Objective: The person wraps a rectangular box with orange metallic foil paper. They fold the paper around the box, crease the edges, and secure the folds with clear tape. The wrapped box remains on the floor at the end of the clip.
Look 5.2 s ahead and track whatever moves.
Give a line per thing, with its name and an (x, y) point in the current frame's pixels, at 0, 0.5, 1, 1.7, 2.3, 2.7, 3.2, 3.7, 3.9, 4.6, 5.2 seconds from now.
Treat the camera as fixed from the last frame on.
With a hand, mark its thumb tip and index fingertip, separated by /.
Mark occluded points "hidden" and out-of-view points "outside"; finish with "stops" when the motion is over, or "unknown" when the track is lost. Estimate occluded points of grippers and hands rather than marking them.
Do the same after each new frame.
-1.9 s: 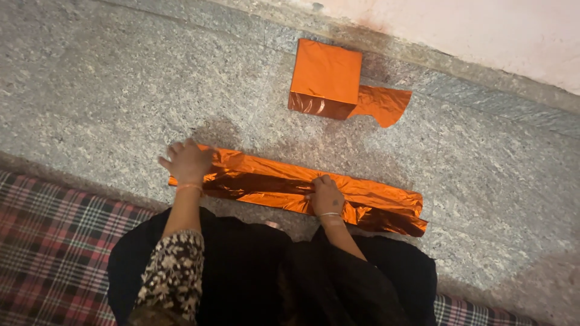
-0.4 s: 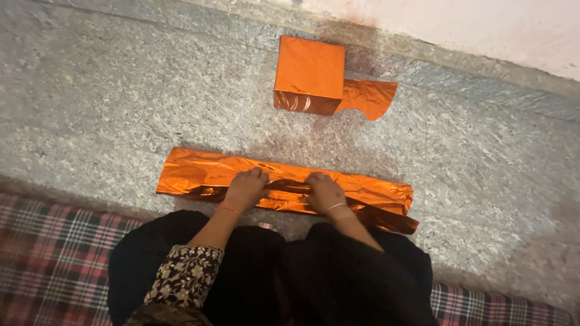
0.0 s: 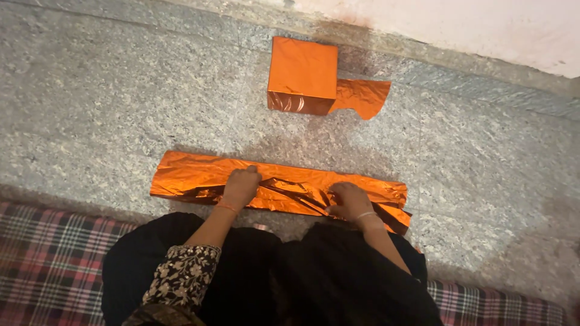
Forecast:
left hand: (253, 182)/(255, 182) (255, 181)/(257, 178) (257, 181)/(258, 176) (256, 177)/(257, 174) (254, 173)/(257, 172) (255, 170)/(257, 166) (257, 171)/(256, 155) (256, 177)/(253, 168) (257, 178)/(255, 167) stops
right hand: (328, 210)/(330, 188) (337, 180)/(340, 177) (319, 188)/(322, 165) (311, 193)/(319, 162) (313, 192)/(319, 171) (313, 192)/(317, 165) (312, 193)/(318, 168) (318, 185)/(318, 169) (319, 182)/(318, 172) (306, 188)/(310, 169) (309, 184)/(311, 171)

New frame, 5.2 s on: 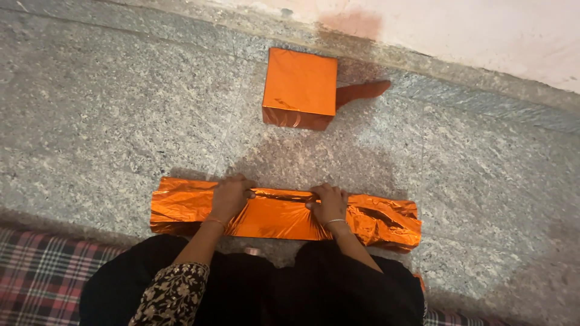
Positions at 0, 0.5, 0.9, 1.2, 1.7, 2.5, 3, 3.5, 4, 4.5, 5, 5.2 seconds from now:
large orange foil wrapping sheet: (285, 214) (290, 207) (289, 206) (290, 205) (290, 203) (291, 204) (293, 205) (288, 202) (277, 197) (277, 200) (286, 201) (289, 201)
left hand: (253, 195)/(254, 186) (262, 191)/(263, 177) (295, 239)/(300, 209) (286, 221)/(284, 191) (260, 198)/(251, 170) (287, 214)/(289, 190) (286, 214)/(288, 191) (279, 211)/(281, 189) (265, 207)/(271, 194) (265, 208)/(274, 197) (272, 215)/(283, 196) (274, 215)/(285, 196)
right hand: (308, 205)/(310, 191) (314, 199)/(317, 188) (314, 199)/(318, 188) (313, 199)/(318, 187) (314, 198)/(318, 186) (315, 198)/(319, 186) (320, 197)/(319, 186) (322, 192)/(328, 179) (437, 253)/(449, 242) (421, 286)/(421, 263) (278, 304)/(277, 287) (314, 316)/(318, 310)

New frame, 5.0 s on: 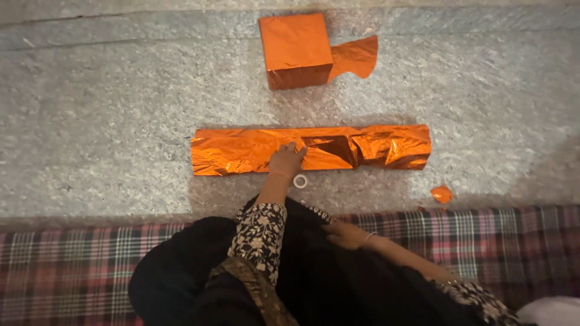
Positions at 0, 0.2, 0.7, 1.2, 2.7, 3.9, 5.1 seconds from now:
large orange foil wrapping sheet: (310, 149) (313, 149) (311, 151) (314, 142) (310, 145) (311, 160) (309, 165)
left hand: (300, 165)/(305, 146) (302, 164)/(307, 146) (298, 170)/(301, 143) (293, 159)/(303, 143) (277, 153)/(282, 147) (291, 158)/(289, 139) (282, 142)/(284, 139)
right hand: (326, 237)/(321, 225) (359, 242)/(361, 238) (395, 228)/(388, 217) (318, 170)/(314, 165) (316, 159)/(315, 141) (315, 181)/(315, 161) (316, 150)/(323, 145)

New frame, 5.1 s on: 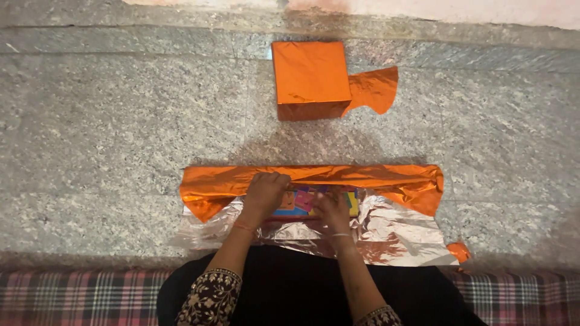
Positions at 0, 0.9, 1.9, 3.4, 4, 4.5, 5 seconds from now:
left hand: (284, 188)/(286, 184) (288, 195)/(289, 186) (281, 202)/(281, 192) (288, 225)/(288, 194) (284, 203)/(287, 192) (285, 210)/(287, 188) (284, 196)/(285, 189)
right hand: (321, 195)/(328, 187) (328, 195)/(324, 179) (331, 192)/(329, 186) (334, 194)/(332, 190) (347, 199)/(344, 192) (365, 201)/(365, 197) (365, 208)/(368, 191)

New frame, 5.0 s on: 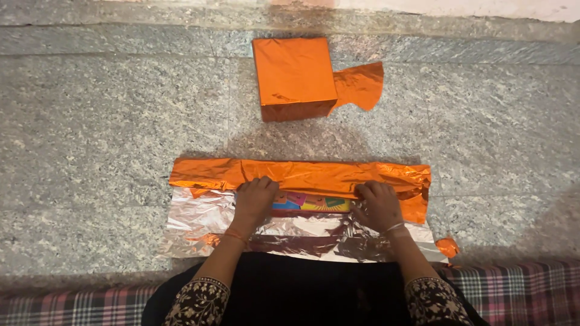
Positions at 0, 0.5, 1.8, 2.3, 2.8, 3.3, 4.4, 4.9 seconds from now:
left hand: (274, 197)/(275, 190) (271, 180)/(273, 175) (271, 182)/(274, 178) (270, 181)/(274, 176) (271, 185)/(272, 180) (270, 183)/(272, 180) (273, 196)/(274, 192) (272, 201)/(273, 193)
right hand: (355, 205)/(358, 189) (379, 184)/(382, 177) (429, 188)/(431, 181) (432, 183)/(436, 173) (432, 181)/(439, 179) (426, 185)/(437, 183) (420, 197)/(424, 188) (323, 198)/(320, 170)

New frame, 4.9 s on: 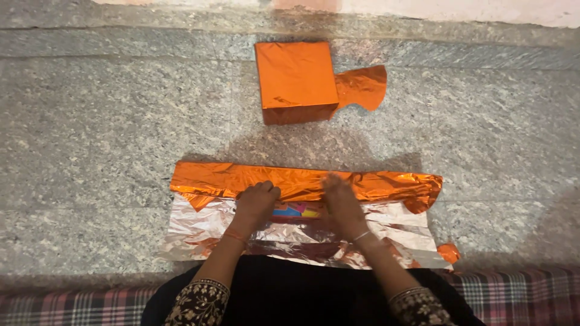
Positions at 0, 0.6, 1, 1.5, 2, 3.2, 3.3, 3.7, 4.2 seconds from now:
large orange foil wrapping sheet: (302, 215) (301, 206) (299, 206) (296, 206) stops
colorful printed rectangular box: (297, 210) (294, 200) (291, 201) stops
left hand: (274, 206)/(275, 199) (276, 203)/(275, 192) (292, 209)/(276, 189) (272, 198)/(279, 178) (274, 194)/(278, 175) (200, 164)/(191, 168) (202, 168)/(205, 173) (204, 165)/(198, 160) (193, 168)/(153, 160)
right hand: (325, 204)/(322, 176) (310, 211)/(307, 186) (307, 211)/(306, 188) (303, 210)/(303, 187) (298, 208)/(295, 176) stops

